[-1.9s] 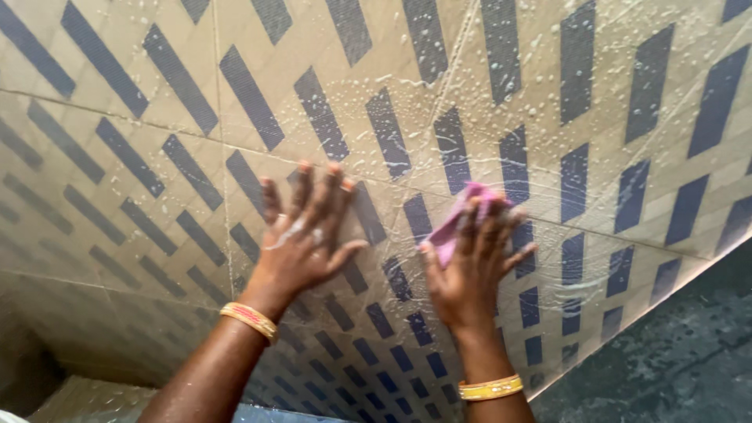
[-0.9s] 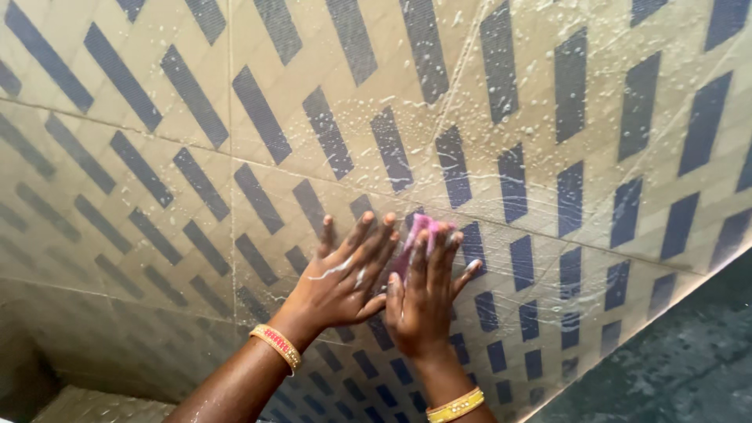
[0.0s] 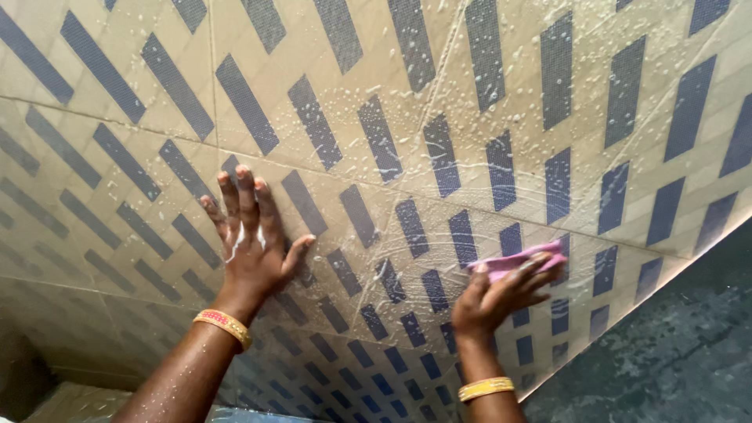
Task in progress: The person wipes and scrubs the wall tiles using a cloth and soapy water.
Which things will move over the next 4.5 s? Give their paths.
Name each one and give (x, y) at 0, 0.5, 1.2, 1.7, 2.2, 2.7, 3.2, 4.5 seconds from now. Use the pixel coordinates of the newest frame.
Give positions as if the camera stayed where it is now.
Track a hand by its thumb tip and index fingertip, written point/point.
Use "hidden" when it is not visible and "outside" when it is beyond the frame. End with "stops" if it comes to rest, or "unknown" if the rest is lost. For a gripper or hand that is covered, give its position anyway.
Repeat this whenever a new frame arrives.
pink cloth: (519, 262) (390, 254) (459, 222) (482, 271) (516, 258) (421, 244) (422, 229) (464, 227)
left hand: (311, 234)/(258, 181) (372, 292)/(378, 241) (370, 257)/(355, 189) (327, 239)/(271, 198) (336, 238)/(294, 181) (369, 286)/(370, 230) (351, 236)/(313, 178) (341, 231)/(293, 169)
right hand: (490, 264)/(553, 259) (370, 295)/(384, 251) (431, 236)/(479, 205) (456, 271)/(514, 265) (487, 264)/(542, 244) (398, 269)/(419, 233) (399, 259)/(416, 221) (445, 258)/(476, 213)

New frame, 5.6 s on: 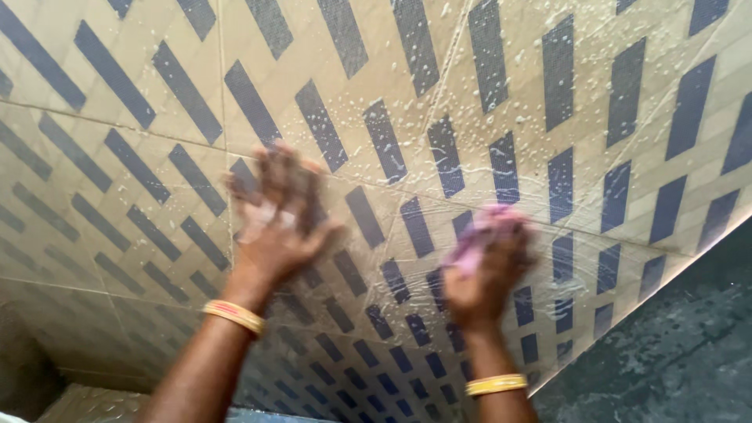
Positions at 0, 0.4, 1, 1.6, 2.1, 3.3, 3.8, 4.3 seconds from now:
pink cloth: (484, 237) (558, 242) (591, 266) (412, 268) (541, 290) (416, 226) (543, 247) (510, 291)
left hand: (341, 225)/(310, 162) (297, 195)/(229, 147) (248, 190)/(196, 140) (377, 301)/(387, 261) (313, 245)/(269, 198) (396, 278)/(399, 219) (330, 227)/(282, 171) (340, 261)/(288, 222)
right hand: (465, 258)/(506, 219) (525, 256)/(584, 226) (554, 271)/(621, 246) (403, 294)/(411, 255) (515, 287)/(565, 290) (396, 263)/(415, 215) (507, 256)/(572, 232) (477, 288)/(539, 294)

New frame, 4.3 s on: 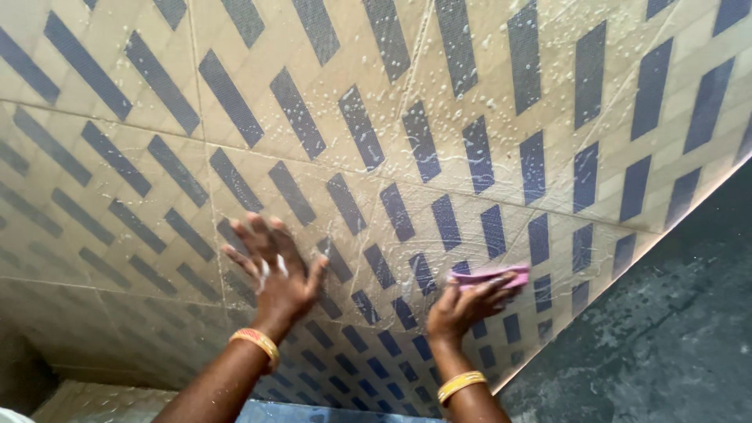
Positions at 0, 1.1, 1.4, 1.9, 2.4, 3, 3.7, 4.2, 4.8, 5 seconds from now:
pink cloth: (490, 277) (519, 227) (539, 264) (379, 260) (397, 221) (518, 259) (374, 252) (395, 216) (521, 236) (532, 253)
left hand: (320, 256)/(265, 220) (314, 238)/(278, 180) (298, 226)/(249, 182) (362, 301)/(370, 260) (364, 268)/(353, 208) (298, 238)/(253, 192) (358, 292)/(368, 254) (370, 266)/(367, 212) (301, 232)/(258, 175) (299, 234)/(247, 186)
right hand: (458, 276)/(518, 278) (484, 233)/(545, 213) (507, 265)/(565, 261) (361, 300)/(375, 259) (376, 251)/(401, 204) (489, 266)/(548, 255) (357, 294)/(368, 248) (374, 255)/(399, 205) (487, 245)/(549, 222) (497, 259)/(559, 248)

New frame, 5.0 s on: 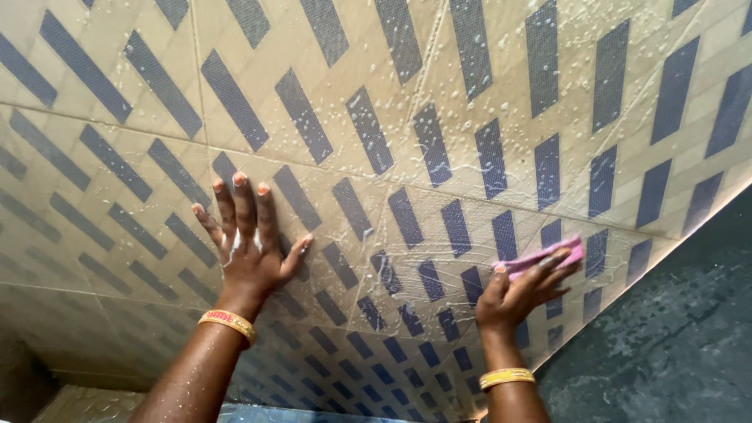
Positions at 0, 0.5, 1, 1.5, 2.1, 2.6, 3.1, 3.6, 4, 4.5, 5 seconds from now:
pink cloth: (541, 257) (402, 262) (552, 251) (408, 248) (395, 240) (556, 236) (481, 261) (444, 272) (303, 262) (331, 218) (561, 274)
left hand: (311, 235)/(262, 187) (378, 305)/(378, 254) (276, 203)/(209, 153) (380, 285)/(382, 235) (376, 271)/(356, 214) (307, 210)/(252, 164) (342, 293)/(343, 250) (304, 271)/(264, 216) (309, 287)/(272, 224) (334, 316)/(314, 250) (311, 220)/(276, 167)
right hand: (505, 262)/(568, 253) (383, 291)/(415, 256) (516, 253)/(572, 237) (398, 276)/(413, 240) (392, 270)/(410, 230) (525, 244)/(590, 224) (459, 277)/(486, 251) (420, 285)/(456, 265) (283, 297)/(286, 253) (336, 248)/(328, 210) (545, 268)/(593, 275)

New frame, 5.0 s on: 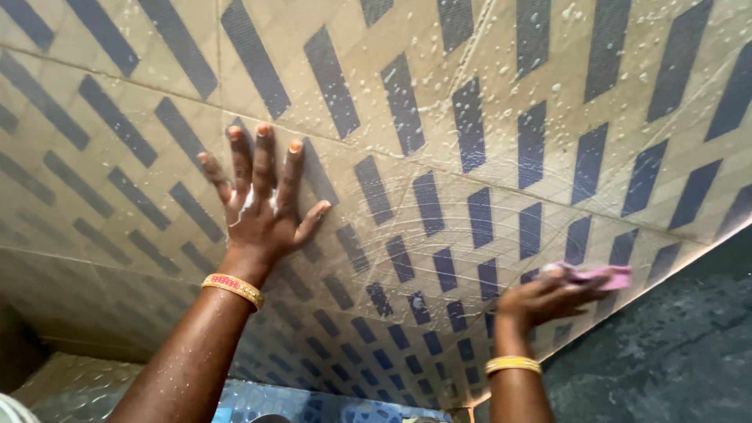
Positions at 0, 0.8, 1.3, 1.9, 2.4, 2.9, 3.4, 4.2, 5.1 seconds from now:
pink cloth: (587, 276) (582, 235) (480, 211) (415, 220) (590, 229) (639, 243) (449, 221) (558, 216) (591, 239)
left hand: (333, 205)/(301, 147) (313, 190)/(255, 128) (387, 269)/(381, 190) (402, 285)/(401, 210) (365, 219)/(321, 144) (293, 177)/(226, 103) (397, 270)/(392, 192) (373, 235)/(336, 147) (306, 195)/(248, 125)
right hand: (572, 270)/(623, 280) (557, 238)/(609, 224) (460, 232)/(496, 204) (410, 247)/(422, 211) (558, 232)/(606, 222) (607, 237)/(669, 223) (426, 243)/(453, 209) (529, 231)/(566, 208) (562, 249)/(609, 233)

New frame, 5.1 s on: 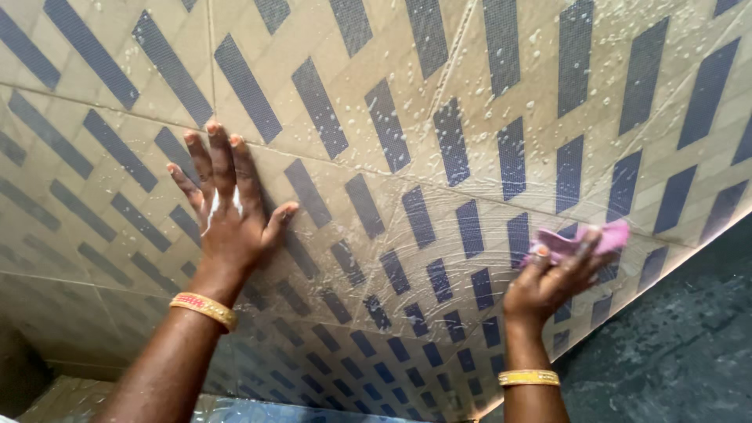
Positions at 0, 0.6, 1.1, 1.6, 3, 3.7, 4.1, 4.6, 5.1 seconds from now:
pink cloth: (578, 242) (465, 248) (383, 278) (532, 272) (554, 256) (559, 245) (444, 229) (417, 216) (563, 160)
left hand: (296, 207)/(238, 139) (348, 298)/(347, 234) (362, 332)/(376, 276) (311, 279)/(288, 220) (300, 235)/(258, 175) (291, 211)/(233, 145) (372, 263)/(356, 186) (391, 253)/(372, 172) (344, 169)/(279, 93)
right hand: (551, 252)/(596, 236) (465, 277)/(468, 232) (388, 310)/(381, 271) (506, 289)/(557, 261) (524, 270)/(582, 241) (532, 261)/(589, 230) (444, 249)/(457, 212) (425, 242)/(436, 199) (527, 181)/(577, 142)

